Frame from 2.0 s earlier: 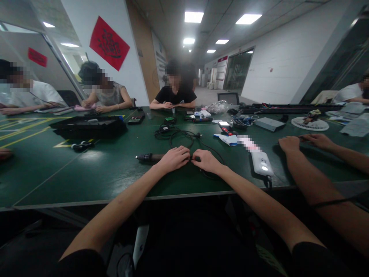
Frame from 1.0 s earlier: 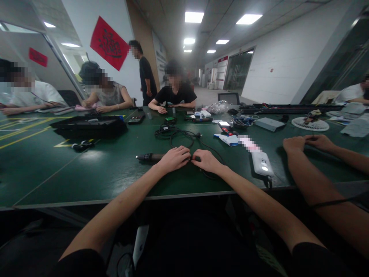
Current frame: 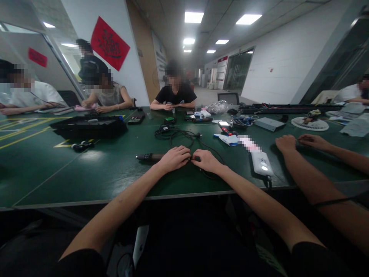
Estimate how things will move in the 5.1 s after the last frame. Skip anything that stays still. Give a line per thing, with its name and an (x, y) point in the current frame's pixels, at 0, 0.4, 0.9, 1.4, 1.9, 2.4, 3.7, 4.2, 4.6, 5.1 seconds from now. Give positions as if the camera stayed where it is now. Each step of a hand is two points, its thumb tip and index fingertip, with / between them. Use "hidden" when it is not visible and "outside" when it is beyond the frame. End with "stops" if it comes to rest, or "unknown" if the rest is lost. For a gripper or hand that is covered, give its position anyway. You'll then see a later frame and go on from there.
black corded electric screwdriver: (161, 158) (161, 158) (161, 158) (162, 158) (162, 158) (161, 158) (160, 158) (132, 157) (112, 161) (87, 166)
left hand: (188, 160)/(190, 158) (188, 160)/(189, 158) (189, 159)/(189, 157) (189, 160)/(189, 158) (189, 160)/(190, 157) (189, 160)/(189, 157) (188, 159)/(190, 158) (163, 148)/(163, 147) unknown

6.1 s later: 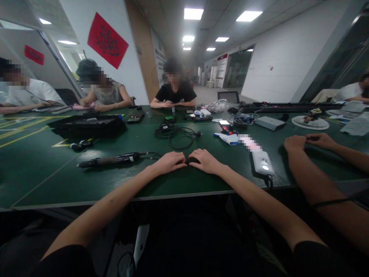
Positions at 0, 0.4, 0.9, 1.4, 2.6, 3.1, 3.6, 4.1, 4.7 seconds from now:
black corded electric screwdriver: (112, 161) (124, 160) (146, 157) (157, 156) (157, 160) stops
left hand: (187, 165)/(184, 164) (183, 162)/(187, 157) (179, 157)/(180, 151) (180, 158)/(184, 149) (184, 164)/(184, 160) stops
right hand: (191, 163)/(189, 159) (203, 155)/(202, 154) (197, 156)/(194, 154) (209, 152)/(209, 152) (190, 164)/(190, 163) (192, 164)/(193, 164) (190, 163)/(191, 162) stops

